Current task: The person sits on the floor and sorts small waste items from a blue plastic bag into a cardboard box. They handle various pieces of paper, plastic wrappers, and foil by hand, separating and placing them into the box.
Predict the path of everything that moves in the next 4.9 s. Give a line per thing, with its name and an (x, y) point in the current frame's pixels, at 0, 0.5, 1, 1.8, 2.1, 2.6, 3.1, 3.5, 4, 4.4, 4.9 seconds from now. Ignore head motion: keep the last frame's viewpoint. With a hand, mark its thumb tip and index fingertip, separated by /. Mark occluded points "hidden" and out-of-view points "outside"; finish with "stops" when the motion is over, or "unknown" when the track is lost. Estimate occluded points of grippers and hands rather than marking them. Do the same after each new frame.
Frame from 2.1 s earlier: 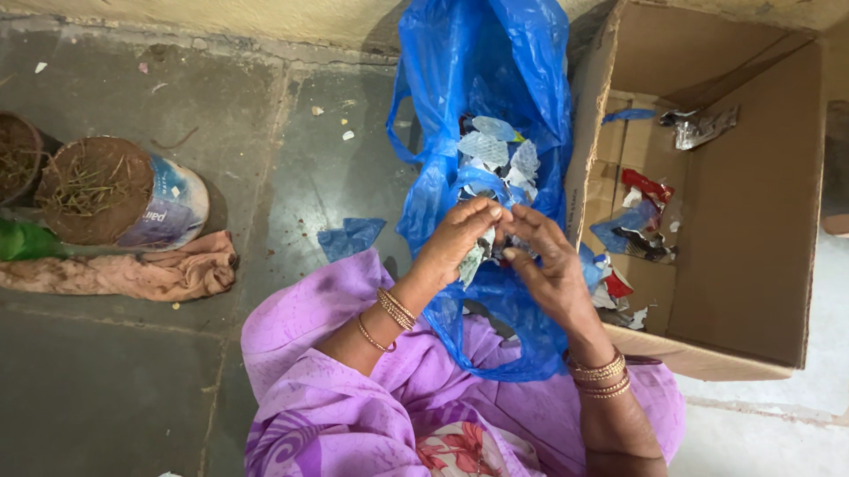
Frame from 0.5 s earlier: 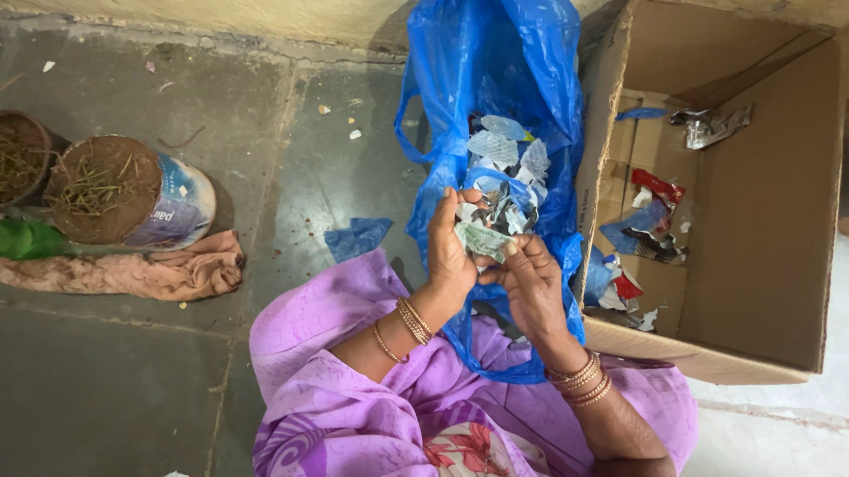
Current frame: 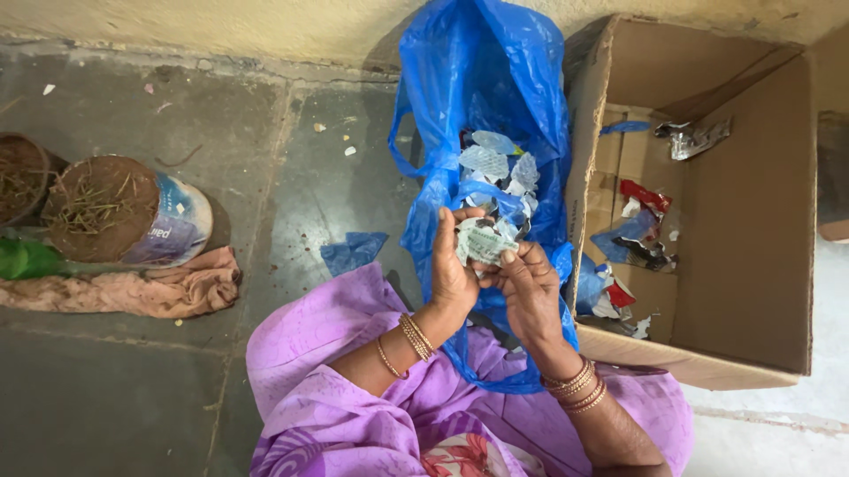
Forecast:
pale green printed paper scrap: (484, 242) (487, 244) (490, 245) (482, 276) (488, 276) (498, 282) (535, 270) (570, 250) (644, 218) (603, 219) (556, 219)
left hand: (439, 213)/(474, 216) (456, 213)/(489, 216) (483, 225)/(489, 218) (460, 218)/(481, 222) (454, 224)/(482, 223) (479, 232)/(486, 229) (444, 199)/(450, 202) (437, 196)/(442, 202) (447, 197)/(450, 202) (489, 225)/(494, 229) (527, 250)/(526, 247)
right hand: (510, 253)/(505, 248) (506, 256)/(501, 234) (524, 254)/(497, 234) (496, 279)/(483, 251) (496, 289)/(487, 240) (500, 296)/(495, 230) (560, 271)/(550, 241) (606, 248)/(601, 235) (675, 238)/(684, 220) (536, 270)/(550, 221) (549, 262)/(543, 250)

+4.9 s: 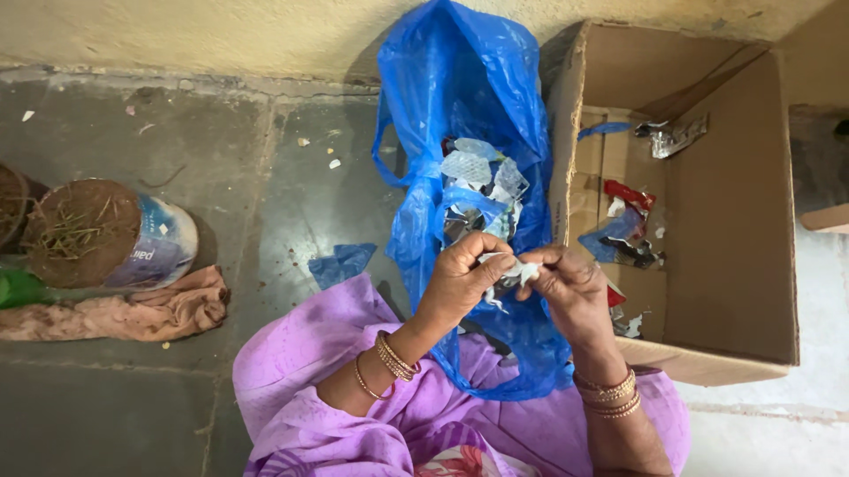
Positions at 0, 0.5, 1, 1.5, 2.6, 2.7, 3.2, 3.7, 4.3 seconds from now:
pale green printed paper scrap: (536, 225) (499, 226) stops
white and silver foil scrap: (517, 272) (529, 252) (541, 248) (529, 267) (525, 230) stops
white paper scrap with handwriting: hidden hidden hidden hidden (450, 268) (452, 268) (494, 260) (512, 263) (529, 267)
left hand: (510, 259)/(509, 257) (515, 273)/(518, 253) (515, 276)/(510, 276) (519, 286)/(512, 284) (417, 236)/(455, 231) (423, 239)/(455, 230) (494, 262)/(499, 239) (497, 260)/(496, 255) (487, 266)/(500, 234)
right hand: (533, 271)/(526, 258) (557, 249)/(554, 244) (579, 246)/(572, 242) (548, 255)/(545, 231) (465, 301)/(474, 261) (462, 298)/(475, 264) (514, 267)/(504, 264) (540, 260)/(536, 255) (524, 287)/(537, 274)

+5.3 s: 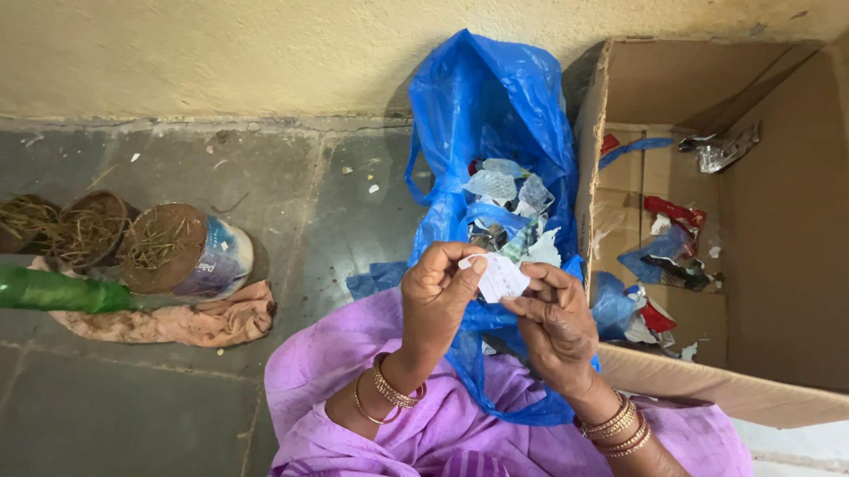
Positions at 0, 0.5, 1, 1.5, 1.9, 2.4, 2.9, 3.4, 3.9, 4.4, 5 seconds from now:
white paper scrap with handwriting: (499, 277) (504, 281) (509, 274) (537, 291) (529, 292) (515, 288) (479, 255) (479, 255) (479, 255) hidden hidden
blue plastic scrap: (610, 303) (610, 303) (610, 303) (610, 303) (610, 303) (610, 303) (610, 303) (610, 303) (617, 337) (597, 194) (507, 242)
pointed white paper scrap: hidden hidden hidden hidden hidden hidden hidden hidden hidden (644, 164) (541, 220)
left hand: (481, 262)/(478, 258) (488, 267)/(479, 258) (487, 270)/(480, 265) (502, 281)/(500, 282) (499, 276)/(496, 279) (489, 262)/(485, 274) (489, 246)/(466, 212) (503, 254)/(474, 202) (497, 250)/(467, 199) (521, 271)/(514, 224) (486, 239)/(493, 247)
right hand: (514, 309)/(511, 304) (563, 289)/(550, 260) (531, 289)/(536, 253) (579, 255)/(576, 231) (560, 270)/(546, 248) (545, 282)/(540, 256) (653, 238)/(656, 227) (630, 243)/(630, 223) (600, 335)/(591, 324) (633, 213)/(629, 208) (569, 252)/(561, 235)

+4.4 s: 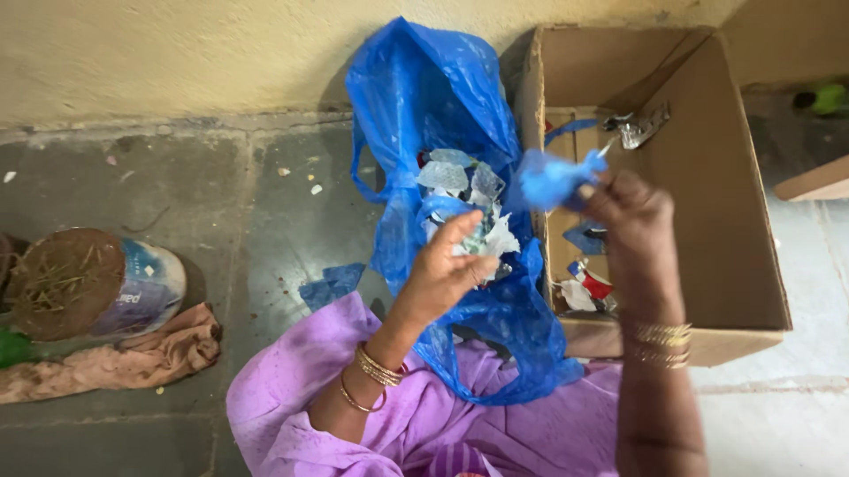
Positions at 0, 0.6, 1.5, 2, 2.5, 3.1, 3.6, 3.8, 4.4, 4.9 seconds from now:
blue plastic scrap: (554, 180) (470, 233) (445, 210) (470, 240) (473, 234) (461, 253) (461, 253) (461, 253) (461, 253) hidden
pointed white paper scrap: (604, 150) (515, 210) (520, 190) (456, 216) stops
blue plastic scrap: (584, 237) (584, 237) (584, 237) (584, 237) (584, 237) (584, 237) (584, 237) (565, 237) (582, 204) (502, 227)
black wrapper with white backing: (625, 247) (625, 247) (625, 247) (625, 247) (625, 247) (625, 247) (618, 244) (615, 243) (609, 241) (479, 249)
left hand: (491, 260)/(478, 215) (455, 232)/(461, 239) (410, 216)/(424, 233) (448, 235)/(451, 251) (444, 229)/(441, 226) (452, 234)/(429, 200) (433, 231)/(416, 202) (431, 231)/(415, 204) (431, 234)/(423, 210) (494, 274)/(475, 216)
right hand: (587, 196)/(583, 191) (533, 238)/(524, 222) (546, 221)/(538, 208) (520, 250)/(511, 218) (566, 220)/(565, 213) (600, 201)/(602, 181) (574, 258)/(579, 211) (576, 253)/(585, 236) (601, 226)/(603, 214) (483, 238)/(483, 224)

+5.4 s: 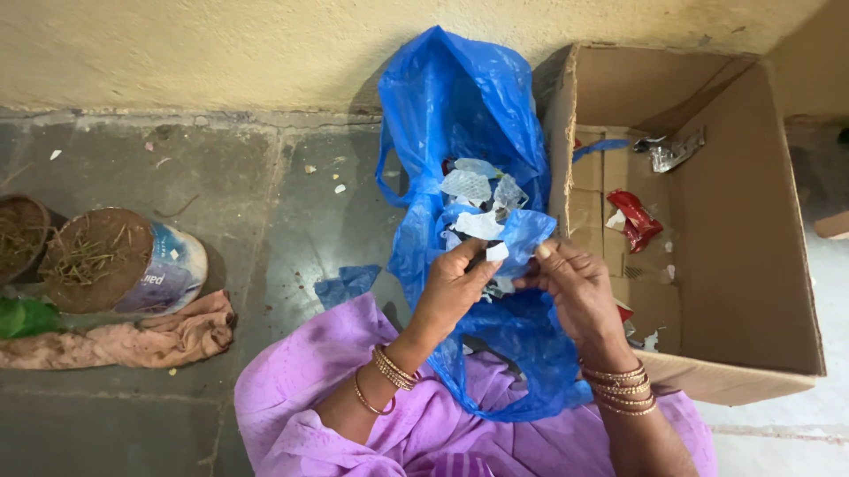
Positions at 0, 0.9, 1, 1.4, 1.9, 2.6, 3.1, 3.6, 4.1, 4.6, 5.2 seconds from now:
blue plastic scrap: (525, 236) (563, 238) (543, 244) (493, 245) stops
black wrapper with white backing: (488, 256) (499, 263) (499, 264) (505, 270) (519, 268) (522, 269) (540, 250) (519, 224) (522, 215) stops
translucent plastic scrap: hidden (502, 294) (501, 300) (498, 305) (495, 318) (495, 316) (508, 293) (502, 297) (492, 262) (476, 286) (476, 286)
bunch of white paper and red-blue foil wrapper: (602, 308) (602, 308) (602, 308) (602, 308) (602, 308) (602, 308) (602, 308) (602, 308) (602, 308) (602, 308) (584, 312)
left hand: (500, 258)/(505, 250) (506, 274)/(511, 275) (508, 276)/(511, 280) (511, 281)/(504, 279) (515, 290)/(505, 291) (501, 286)/(484, 293) (505, 303)/(496, 303) (498, 290)/(491, 292) (481, 260)/(481, 254) (485, 259)/(472, 215) (467, 241)/(450, 200)
right hand: (546, 246)/(529, 250) (609, 226)/(609, 219) (577, 235)/(576, 223) (535, 284)/(530, 240) (546, 258)/(538, 256) (514, 279)/(552, 218) (572, 241)/(577, 228) (546, 254)/(551, 216) (545, 267)/(530, 242) (624, 224)/(626, 220) (580, 325)/(587, 336)

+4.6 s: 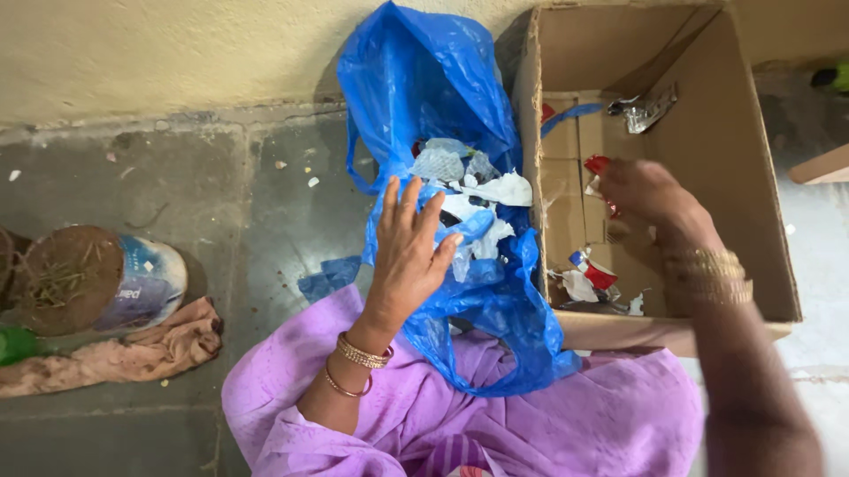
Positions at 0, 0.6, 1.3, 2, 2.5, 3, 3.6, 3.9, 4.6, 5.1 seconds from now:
bunch of white paper and red-blue foil wrapper: (586, 278) (566, 278) hidden hidden (532, 178) (427, 249) (443, 249) (447, 244) (463, 274) (461, 285)
left hand: (456, 236)/(439, 193) (435, 220)/(413, 179) (432, 222)/(411, 185) (435, 226)/(415, 192) (461, 234)/(461, 200) (462, 224)/(467, 212) (452, 217)/(457, 208) (451, 212)/(455, 204) (484, 246)/(492, 237) (493, 262)/(500, 252)
right hand: (598, 188)/(602, 184) (566, 293)/(574, 303) (487, 304)/(489, 299) (517, 287)/(519, 280) (565, 177)/(565, 161) (467, 267)/(459, 237) (496, 237)/(491, 227) (518, 223)/(516, 216) (495, 257)/(480, 225) (508, 236)/(480, 227)

